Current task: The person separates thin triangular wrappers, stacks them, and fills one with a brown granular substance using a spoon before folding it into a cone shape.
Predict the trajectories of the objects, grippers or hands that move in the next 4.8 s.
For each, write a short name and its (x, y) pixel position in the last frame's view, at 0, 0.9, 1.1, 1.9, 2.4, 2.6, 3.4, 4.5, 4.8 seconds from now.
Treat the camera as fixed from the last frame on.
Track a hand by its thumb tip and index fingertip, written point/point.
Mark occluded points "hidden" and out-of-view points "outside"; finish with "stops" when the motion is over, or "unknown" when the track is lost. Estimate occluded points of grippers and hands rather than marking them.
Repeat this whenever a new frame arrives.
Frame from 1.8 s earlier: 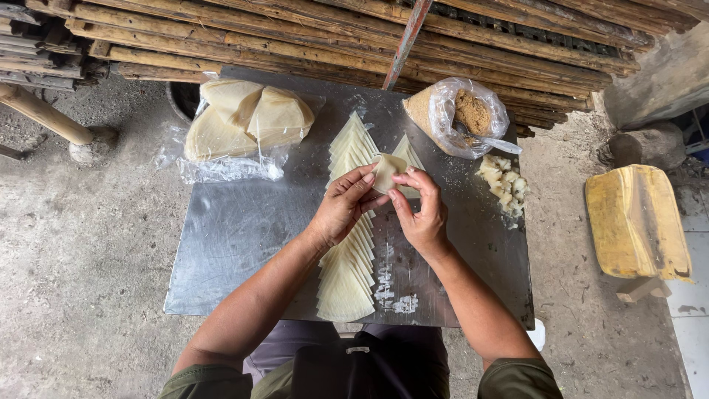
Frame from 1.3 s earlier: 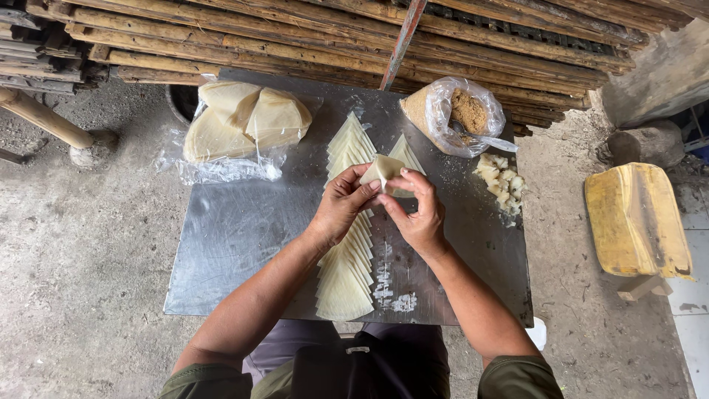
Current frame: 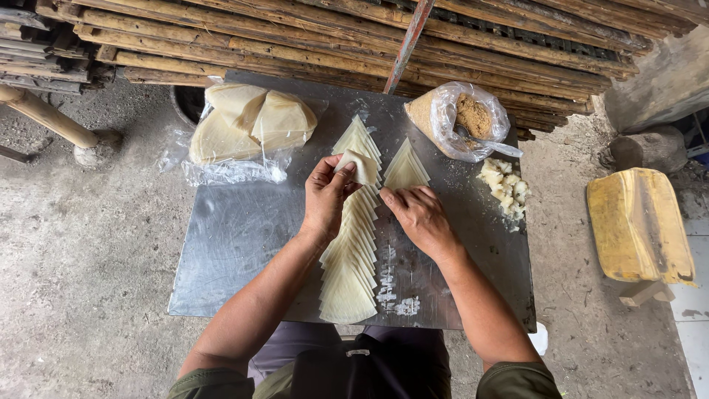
thin triangular wrapper: (358, 167) (381, 183) (384, 180) (360, 172) (358, 173) (356, 173) (396, 193) (405, 194) (407, 193)
left hand: (349, 166)/(350, 160) (368, 179)/(384, 172) (381, 192)/(389, 176) (350, 162)/(345, 163) (350, 162)/(345, 159) (349, 161)/(344, 158) (367, 175)/(382, 182) (384, 208)/(390, 196) (381, 210)/(390, 194)
right hand: (399, 203)/(384, 189) (392, 194)/(408, 179) (398, 196)/(417, 177) (415, 183)/(416, 166) (409, 206)/(417, 183) (409, 210)/(418, 187) (388, 202)/(406, 180) (415, 213)/(425, 188) (414, 214)/(423, 188)

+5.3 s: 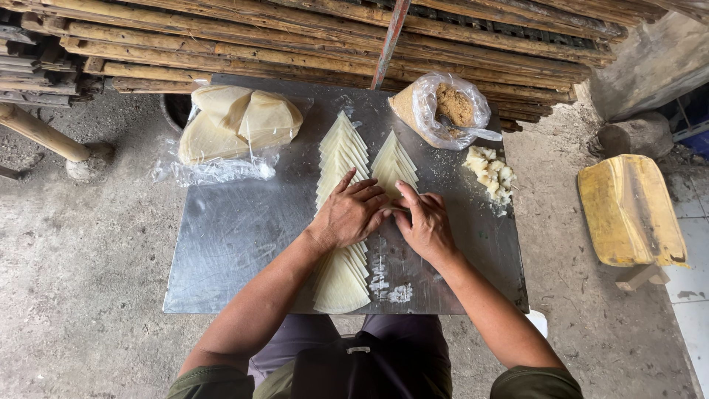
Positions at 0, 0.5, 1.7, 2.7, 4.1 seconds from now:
right hand: (397, 211)/(401, 181) (503, 190)/(485, 171) (519, 213)/(496, 203) (526, 216)/(509, 196) (415, 190)/(389, 173)

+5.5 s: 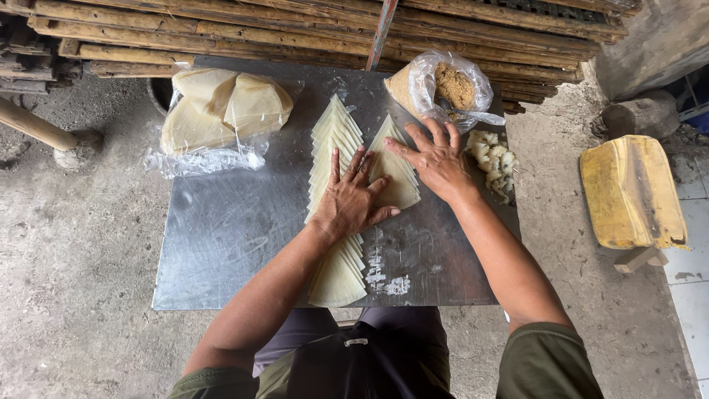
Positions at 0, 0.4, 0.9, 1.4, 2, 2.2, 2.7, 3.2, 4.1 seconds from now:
right hand: (427, 152)/(385, 144) (421, 146)/(394, 125) (525, 188)/(511, 160) (514, 175)/(496, 167) (528, 181)/(505, 176) (497, 177)/(482, 169) (420, 164)/(389, 150) (431, 154)/(396, 140) (406, 132)/(388, 116)

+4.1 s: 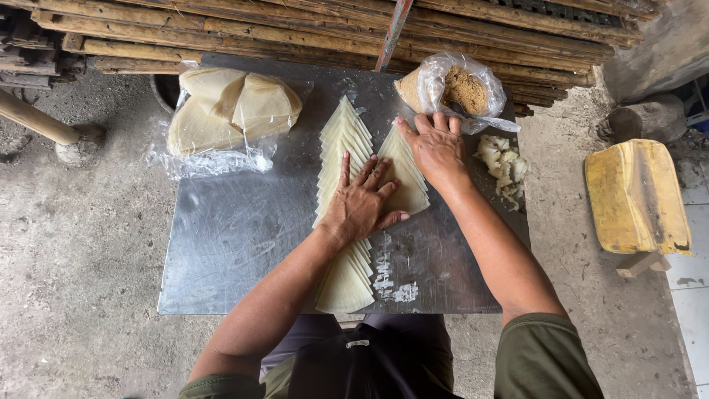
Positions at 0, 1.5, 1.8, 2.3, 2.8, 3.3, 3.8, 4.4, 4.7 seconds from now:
right hand: (416, 136)/(398, 119) (433, 160)/(416, 146) (575, 196)/(537, 183) (556, 209)/(524, 189) (548, 219)/(523, 198) (558, 222)/(539, 217) (566, 190)/(536, 214) (549, 193)/(529, 215) (564, 207)/(589, 186)

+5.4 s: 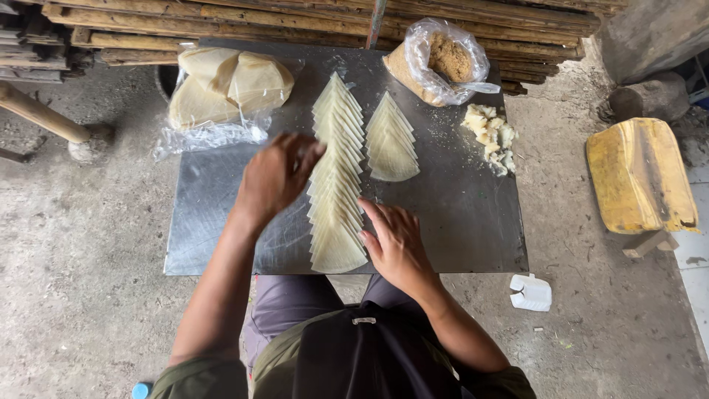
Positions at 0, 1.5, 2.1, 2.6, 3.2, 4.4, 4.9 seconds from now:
fanned stack of triangular wrappers: (337, 229) (338, 215) (345, 208) (395, 126) (373, 128) stops
left hand: (317, 152)/(310, 150) (337, 229)/(321, 207) (342, 219)/(329, 194) (389, 117)/(380, 95) (366, 115)/(363, 95) (323, 194)/(303, 179) (308, 189)/(301, 180)
right hand: (361, 233)/(364, 199) (348, 225)/(356, 191) (352, 225)/(368, 185) (406, 128)/(421, 85) (387, 126)/(395, 82) (331, 209)/(326, 180) (324, 213)/(318, 185)

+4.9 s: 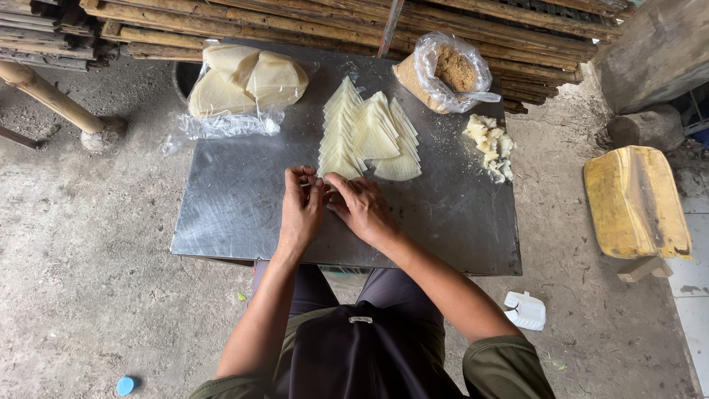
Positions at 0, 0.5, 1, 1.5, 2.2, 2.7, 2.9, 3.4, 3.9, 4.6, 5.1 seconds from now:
thin triangular wrapper: (339, 166) (337, 176) (363, 168) (389, 176) (384, 204) stops
metal spoon: (471, 95) (471, 95) (471, 95) (471, 95) (471, 95) (472, 83) (472, 82) (484, 81) (481, 92) (504, 109) (426, 196)
left hand: (319, 180)/(313, 172) (321, 201)/(329, 188) (335, 185)/(332, 167) (356, 200)/(353, 186) (372, 212)/(359, 196) (369, 212)/(363, 203) (366, 212)/(363, 201) (366, 214)/(363, 204) (365, 218)/(364, 206) (365, 213)/(362, 203) (362, 209)/(362, 202)
right hand: (333, 204)/(330, 175) (343, 198)/(343, 168) (364, 166)/(374, 140) (389, 186)/(394, 155) (502, 133)/(524, 124) (484, 94)/(483, 83) (481, 99)/(482, 87) (493, 94)/(496, 83) (502, 100)/(500, 94) (543, 119)/(539, 114) (464, 199)/(457, 193)

